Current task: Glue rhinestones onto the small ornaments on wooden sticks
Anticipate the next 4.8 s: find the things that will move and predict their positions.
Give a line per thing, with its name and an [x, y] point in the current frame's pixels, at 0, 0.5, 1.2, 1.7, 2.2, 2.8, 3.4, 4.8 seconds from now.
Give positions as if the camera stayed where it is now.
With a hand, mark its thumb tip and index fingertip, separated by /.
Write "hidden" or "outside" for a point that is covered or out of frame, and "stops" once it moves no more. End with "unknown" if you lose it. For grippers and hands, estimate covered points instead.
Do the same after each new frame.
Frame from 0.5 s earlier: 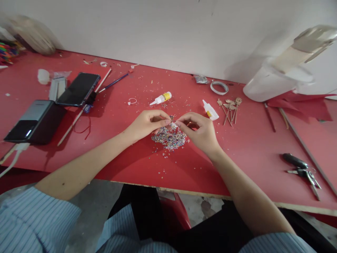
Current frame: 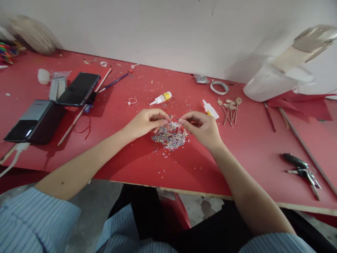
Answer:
small rhinestone ornament on a wooden stick: [171, 119] [167, 119] [165, 119] [163, 119] [163, 119] [162, 115] [164, 119] [163, 118]
left hand: [169, 122]/[170, 122] [167, 122]/[167, 120] [164, 124]/[166, 118] [163, 123]/[165, 118] [164, 122]/[165, 117] [162, 118]/[163, 113] [164, 123]/[165, 118] [164, 121]/[164, 116]
right hand: [180, 121]/[180, 122] [180, 121]/[181, 124] [179, 128]/[178, 129] [180, 132]/[179, 134] [180, 135]/[179, 136] [179, 126]/[176, 127] [177, 131]/[173, 130] [175, 132]/[171, 132]

